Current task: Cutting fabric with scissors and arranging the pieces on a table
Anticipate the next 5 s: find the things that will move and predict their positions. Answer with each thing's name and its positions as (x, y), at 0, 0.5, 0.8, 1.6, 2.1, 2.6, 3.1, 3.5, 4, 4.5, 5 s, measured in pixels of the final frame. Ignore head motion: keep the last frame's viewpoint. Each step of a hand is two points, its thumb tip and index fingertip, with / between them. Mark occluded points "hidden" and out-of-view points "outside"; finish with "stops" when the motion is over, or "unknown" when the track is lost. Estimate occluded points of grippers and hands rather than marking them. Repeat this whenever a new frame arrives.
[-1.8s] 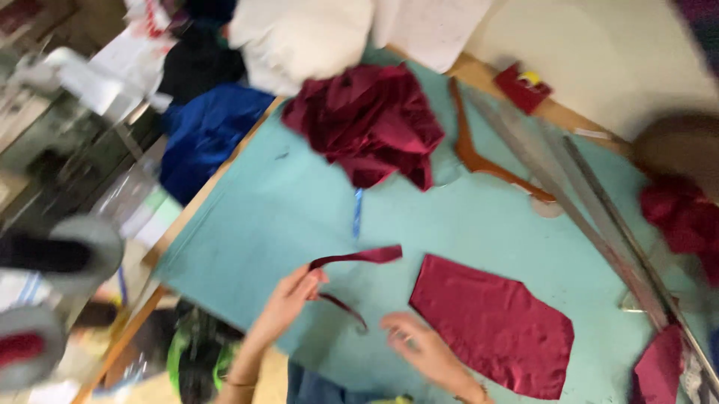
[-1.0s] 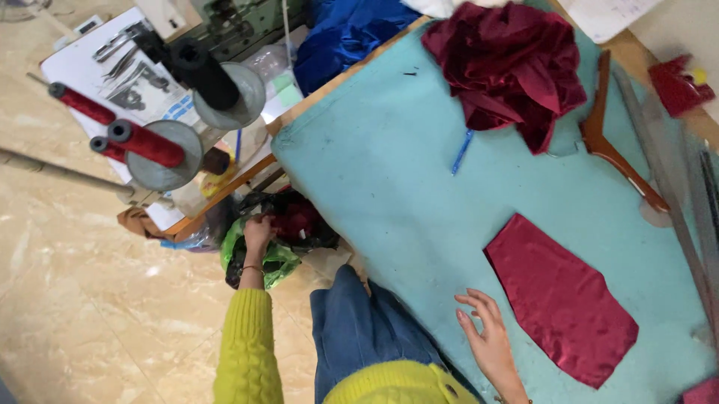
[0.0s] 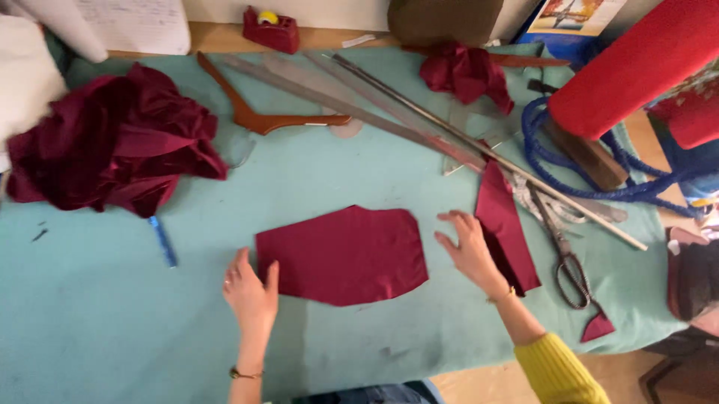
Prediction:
small burgundy cut fabric panel: (344, 256) (344, 256) (344, 256) (344, 256) (344, 256) (344, 256) (346, 260) (343, 254) (386, 161) (379, 159) (379, 159)
large irregular crimson fabric piece: (464, 74) (462, 75) (464, 74) (437, 113) (292, 192) (131, 275) (116, 289) (116, 289) (116, 289) (136, 289) (350, 247)
left hand: (273, 265)/(244, 251) (267, 259)/(252, 262) (256, 257)/(244, 253) (280, 305)/(282, 295) (185, 292)/(232, 279) (13, 304)/outside (282, 249)/(272, 231) (281, 242)/(275, 233) (261, 224)/(247, 202) (274, 267)/(271, 269) (268, 271)/(240, 248)
right hand: (438, 234)/(441, 216) (497, 114)/(520, 102) (501, 88)/(504, 86) (447, 169)/(448, 150) (224, 338)/(195, 333) (385, 236)/(397, 218) (394, 237)/(407, 230) (409, 224)/(414, 222) (437, 151)/(454, 133) (326, 266)/(326, 229) (467, 231)/(462, 222)

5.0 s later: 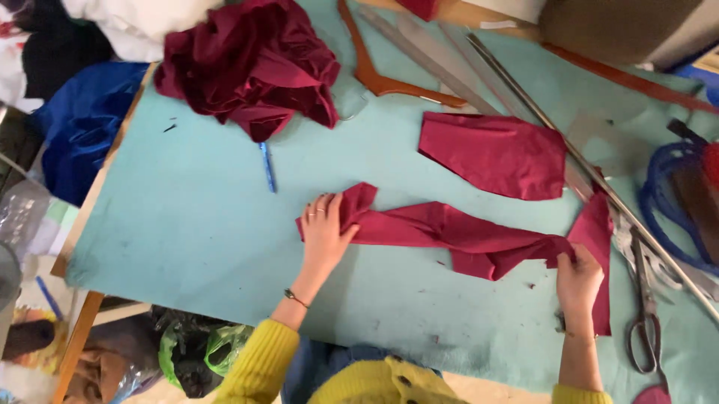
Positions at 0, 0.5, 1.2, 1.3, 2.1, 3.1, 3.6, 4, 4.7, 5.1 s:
large irregular crimson fabric piece: (440, 230) (430, 229) (408, 221) (407, 214) (406, 199) (378, 265) (364, 258) (364, 258) (366, 227) (373, 219)
blue pen: (267, 166) (267, 166) (267, 166) (267, 166) (267, 166) (267, 166) (245, 151) (148, 150) stops
left hand: (357, 226)/(342, 196) (294, 189)/(299, 187) (245, 185)/(245, 190) (243, 175)/(244, 184) (193, 214)/(192, 204) (204, 214)/(203, 212) (233, 166)/(226, 157) (202, 180)/(193, 165) (205, 177)/(190, 176) (188, 183)/(170, 172)
right hand: (562, 255)/(559, 244) (554, 251)/(571, 228) (531, 251)/(534, 253) (577, 241)/(579, 245) (576, 337)/(572, 337) (495, 305)/(489, 299) (488, 295)/(483, 285) (499, 232)/(505, 229) (513, 172)/(523, 172) (521, 183)/(528, 176)

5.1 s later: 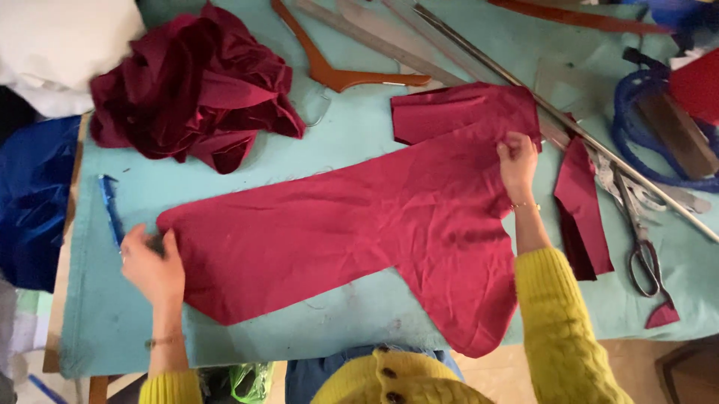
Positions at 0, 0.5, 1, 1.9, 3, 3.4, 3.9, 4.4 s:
small burgundy cut fabric panel: (463, 110) (463, 110) (463, 110) (479, 119) (402, 162) (308, 203) (275, 220) (275, 245)
left hand: (167, 235)/(143, 229) (187, 313)/(158, 296) (199, 312)/(192, 300) (327, 234)/(328, 224) (331, 266)/(343, 243) (277, 282)/(304, 283) (181, 272)/(155, 256) (190, 291)/(164, 272)
right hand: (502, 146)/(507, 137) (532, 180)/(538, 173) (534, 173)/(540, 165) (406, 105)/(398, 90) (451, 121)/(453, 109) (314, 188)/(299, 177) (367, 211)/(367, 206) (357, 248)/(369, 227)

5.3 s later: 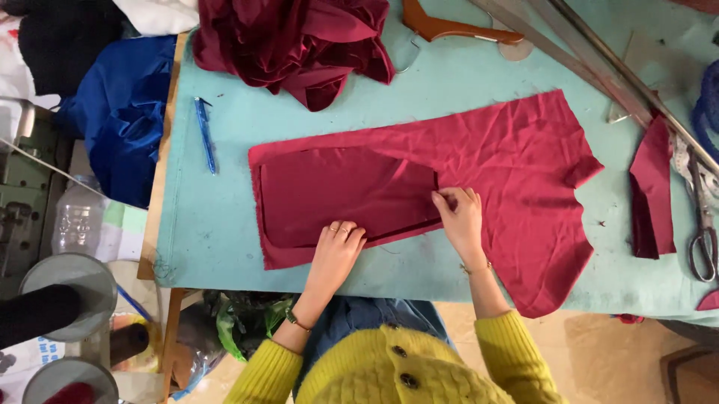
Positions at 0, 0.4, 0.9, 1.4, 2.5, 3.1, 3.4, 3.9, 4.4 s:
left hand: (365, 238)/(362, 231) (360, 236)/(360, 235) (366, 243)/(363, 239) (347, 246)/(339, 230) (352, 253)/(348, 247) (352, 269)/(352, 262) (343, 275)/(345, 269) (271, 235)/(262, 231) (276, 208)/(266, 211)
right hand: (433, 195)/(439, 193) (437, 188)/(441, 189) (437, 200)/(440, 199) (434, 187)/(442, 179) (436, 178)/(444, 170) (431, 174)/(437, 169) (438, 172)/(440, 166) (380, 213)/(380, 201) (373, 215)/(373, 203)

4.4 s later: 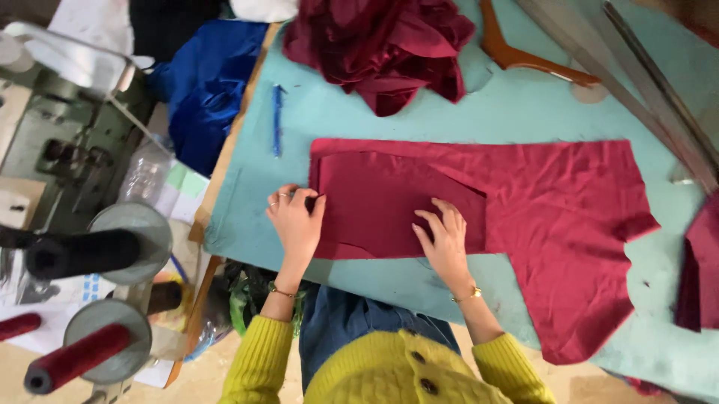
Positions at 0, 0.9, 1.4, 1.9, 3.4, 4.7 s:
left hand: (323, 199)/(314, 200) (327, 202)/(315, 188) (410, 234)/(411, 226) (409, 235)/(408, 225) (410, 237)/(409, 226) (466, 228)/(483, 207)
right hand: (415, 225)/(417, 213) (503, 244)/(509, 237) (489, 211)/(491, 207) (477, 203)/(483, 205) (476, 214)/(481, 203) (475, 267)/(483, 252)

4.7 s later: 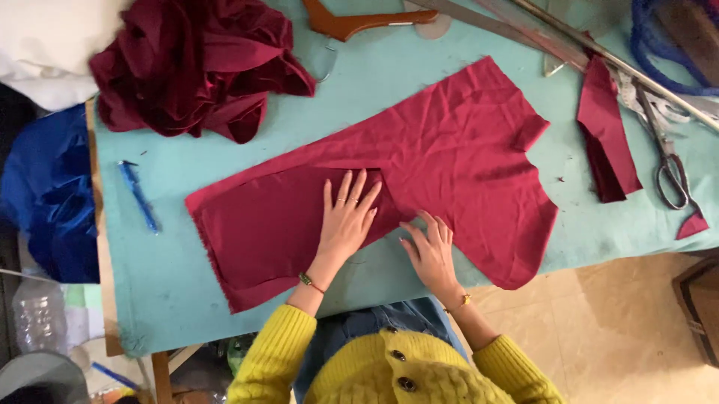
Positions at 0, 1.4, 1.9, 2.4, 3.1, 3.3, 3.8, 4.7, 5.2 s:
large irregular crimson fabric piece: (413, 174) (413, 174) (413, 174) (413, 174) (413, 174) (413, 174) (413, 174) (413, 174) (423, 163)
large tailor's scissors: (665, 151) hidden hidden (468, 290) (422, 269) (420, 270) (407, 244) (393, 203) (425, 184)
left hand: (376, 210)/(382, 183) (393, 257)/(379, 229) (386, 244)/(379, 218) (378, 235)/(386, 218) (378, 231)/(383, 228) stops

